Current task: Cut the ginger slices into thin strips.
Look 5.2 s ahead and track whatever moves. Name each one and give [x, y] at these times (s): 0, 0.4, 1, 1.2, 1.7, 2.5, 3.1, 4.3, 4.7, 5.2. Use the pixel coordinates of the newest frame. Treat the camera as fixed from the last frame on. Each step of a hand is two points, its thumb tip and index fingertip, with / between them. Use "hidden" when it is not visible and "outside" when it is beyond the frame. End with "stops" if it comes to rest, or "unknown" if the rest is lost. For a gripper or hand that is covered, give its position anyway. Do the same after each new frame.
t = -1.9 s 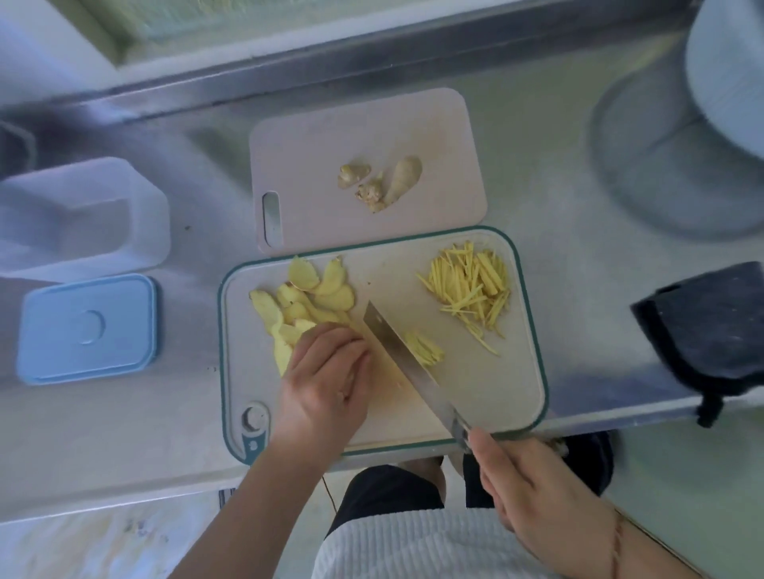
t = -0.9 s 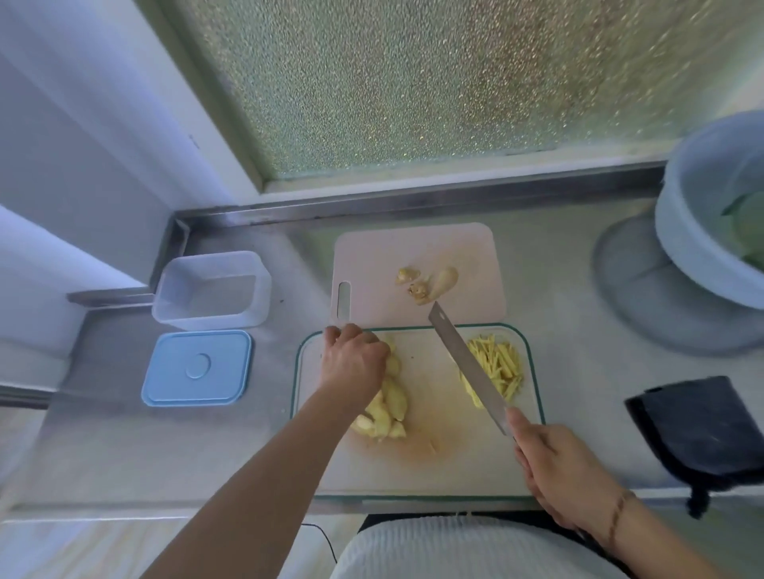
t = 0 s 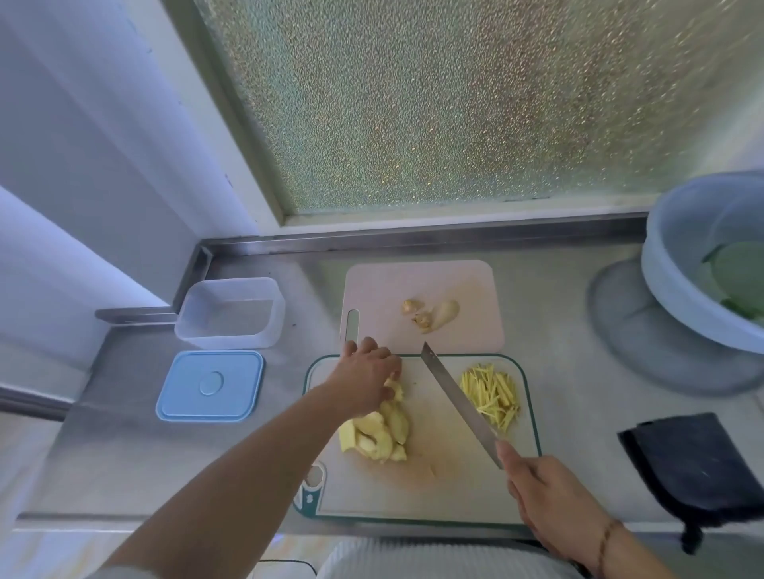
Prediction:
kitchen knife: [474, 420] [503, 416] [504, 422] [504, 425] [511, 439] [494, 448] [489, 471] [449, 422] stops
stack of ginger slices: hidden [447, 438] [454, 443] [441, 445] [444, 451] [446, 447] [459, 459] [448, 436] stops
left hand: [394, 381]/[397, 367] [438, 429]/[442, 416] [454, 451]/[455, 429] [414, 427]/[433, 420] [438, 431]/[456, 402] [435, 440]/[432, 426] [446, 468]/[452, 459] [437, 443]/[441, 439] stops
right hand: [495, 441]/[534, 499] [523, 441]/[555, 495] [526, 445]/[556, 497] [527, 447]/[553, 503] [534, 465]/[557, 524] [521, 477]/[550, 536] [513, 503]/[539, 562] [465, 445]/[495, 497] [464, 441]/[492, 496] [462, 445]/[490, 502]

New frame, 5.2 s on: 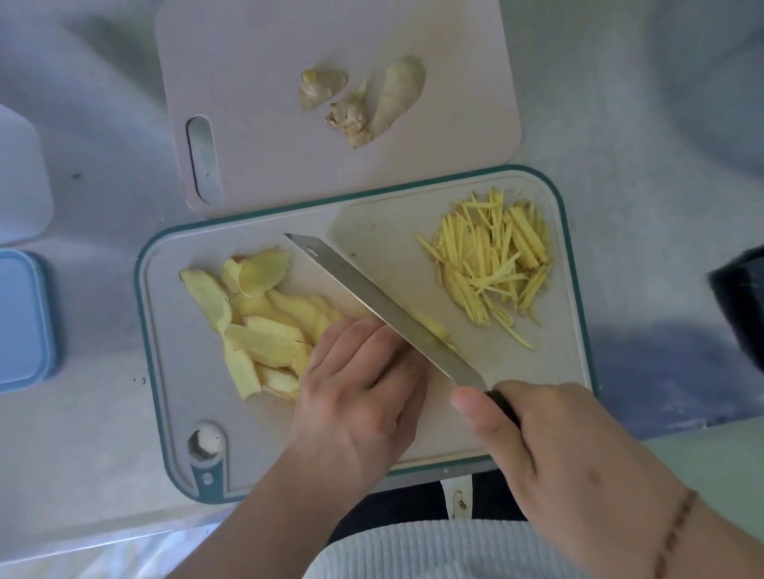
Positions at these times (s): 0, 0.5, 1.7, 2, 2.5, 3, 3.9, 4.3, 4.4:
kitchen knife: [421, 340] [446, 364] [425, 351] [413, 347] [421, 356] [428, 375] [423, 384] [432, 400] [435, 403]
left hand: [406, 344]/[412, 348] [406, 343]/[415, 345] [403, 345]/[409, 352] [403, 345]/[403, 356] [389, 341]/[401, 352] [388, 343]/[394, 354] [392, 353]/[391, 363] [387, 360]/[391, 373] [389, 360]/[393, 374]
right hand: [472, 404]/[520, 462] [511, 443]/[496, 468] [476, 418]/[514, 481] [458, 424]/[500, 475] [468, 417]/[515, 485] [474, 459]/[517, 508] [482, 480]/[508, 518] [496, 491]/[485, 517] [507, 505]/[478, 504]

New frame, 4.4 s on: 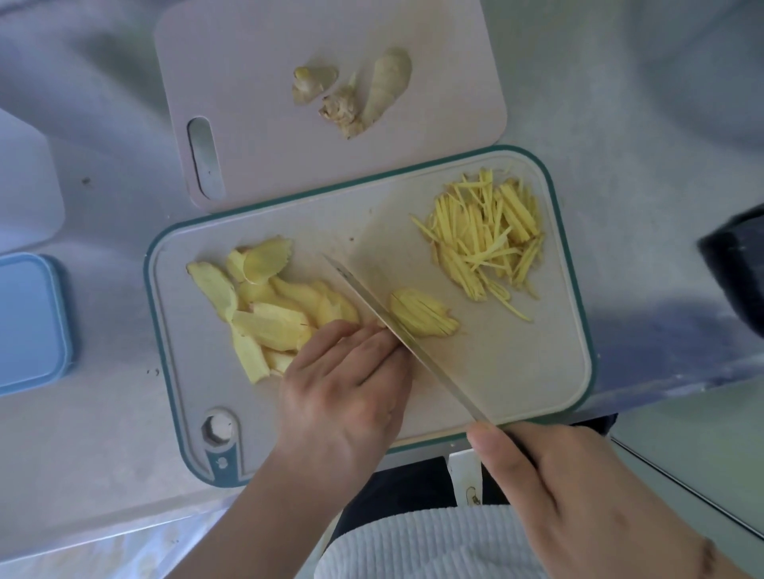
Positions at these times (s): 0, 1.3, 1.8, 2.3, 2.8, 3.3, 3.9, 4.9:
kitchen knife: [437, 372] [470, 321] [515, 320] [544, 308] [529, 300] [517, 287] [517, 282] [475, 346]
stack of ginger slices: [423, 313] [461, 281] [459, 271] stops
stack of oval ginger slices: [265, 259] [265, 259] [265, 259] [265, 259] [268, 256] [266, 265] [271, 261] [348, 294]
left hand: [391, 339]/[396, 353] [332, 340]/[332, 312] [303, 301]/[326, 285] [278, 322]/[316, 299] [210, 255]/[250, 239] [225, 239]/[261, 240] [271, 248]/[276, 247] [334, 299]/[337, 289]
right hand: [507, 451]/[485, 471] [535, 376]/[571, 431] [598, 374]/[635, 455] [626, 375]/[664, 453] [622, 346]/[662, 431] [592, 344]/[644, 418] [605, 335]/[641, 409] [521, 364]/[580, 448]

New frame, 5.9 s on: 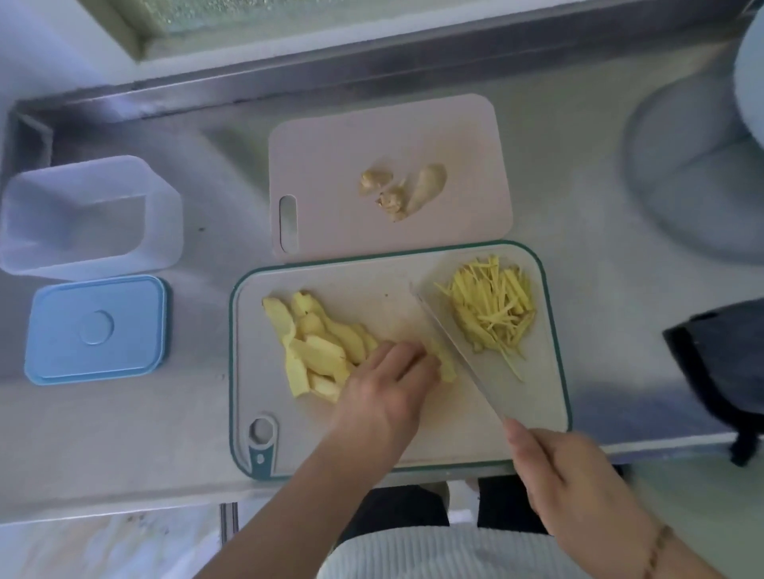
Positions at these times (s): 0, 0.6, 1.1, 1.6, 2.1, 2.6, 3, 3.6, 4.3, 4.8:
kitchen knife: [475, 380] [470, 392] [448, 365] [446, 368] [450, 378] [423, 347] [420, 344] [437, 370] [444, 388] [416, 348]
left hand: [417, 372]/[428, 365] [415, 377]/[431, 371] [417, 371]/[431, 366] [417, 366]/[427, 367] [421, 363]/[427, 365] [411, 364]/[425, 365] [413, 365]/[421, 368] [411, 370]/[418, 369] [405, 368]/[416, 373] [411, 364]/[409, 389]
right hand: [505, 429]/[530, 487] [510, 424]/[507, 471] [486, 402]/[514, 458] [484, 415]/[498, 460] [487, 423]/[485, 462] [453, 391]/[491, 452] [445, 379]/[482, 447] [462, 404]/[495, 476] [464, 428]/[489, 495] [447, 389]/[475, 455]

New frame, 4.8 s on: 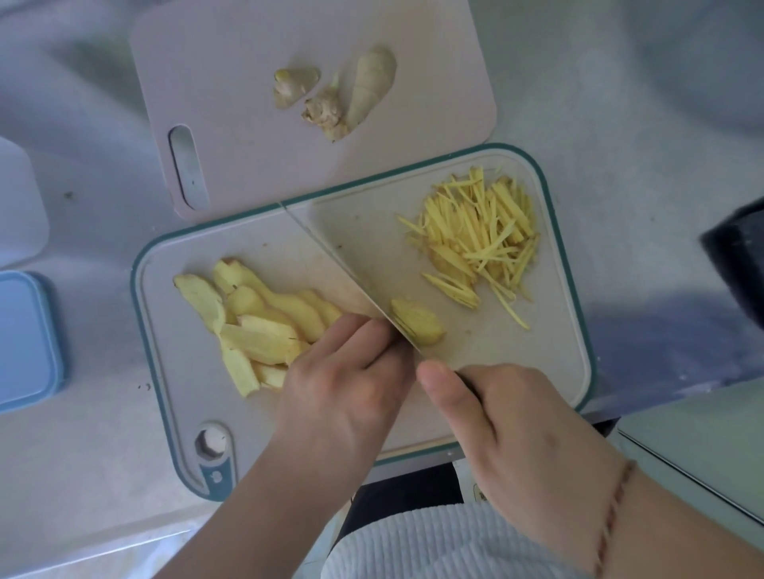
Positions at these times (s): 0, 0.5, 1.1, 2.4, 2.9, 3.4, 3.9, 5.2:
kitchen knife: [384, 314] [383, 314] [413, 355] [455, 385] [514, 288] [499, 306] [455, 314] [454, 333]
stack of long ginger slices: [306, 314] [306, 314] [306, 314] [306, 314] [334, 326] [385, 301] [388, 319] [403, 315]
left hand: [386, 331]/[388, 363] [392, 333]/[395, 349] [386, 351]/[396, 351] [272, 333]/[296, 330] [319, 305]/[327, 277] [352, 304]/[350, 272] [284, 301]/[307, 273] [386, 324]/[368, 303]
right hand: [435, 370]/[484, 442] [425, 366]/[482, 443] [472, 443]/[523, 489] [501, 411]/[568, 482] [561, 294]/[638, 383] [543, 314]/[617, 409] [499, 349]/[555, 445] [500, 385]/[550, 446]

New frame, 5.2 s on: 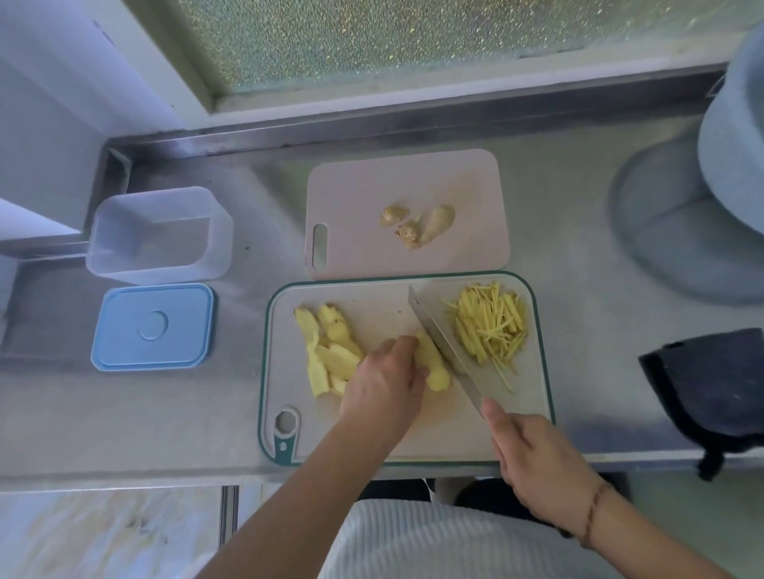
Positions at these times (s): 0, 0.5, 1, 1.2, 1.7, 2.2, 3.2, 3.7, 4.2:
kitchen knife: [461, 372] [452, 367] [444, 362] [436, 344] [436, 350] [443, 358] [444, 359] [445, 370] [447, 376]
left hand: [418, 367]/[410, 351] [427, 369]/[428, 360] stops

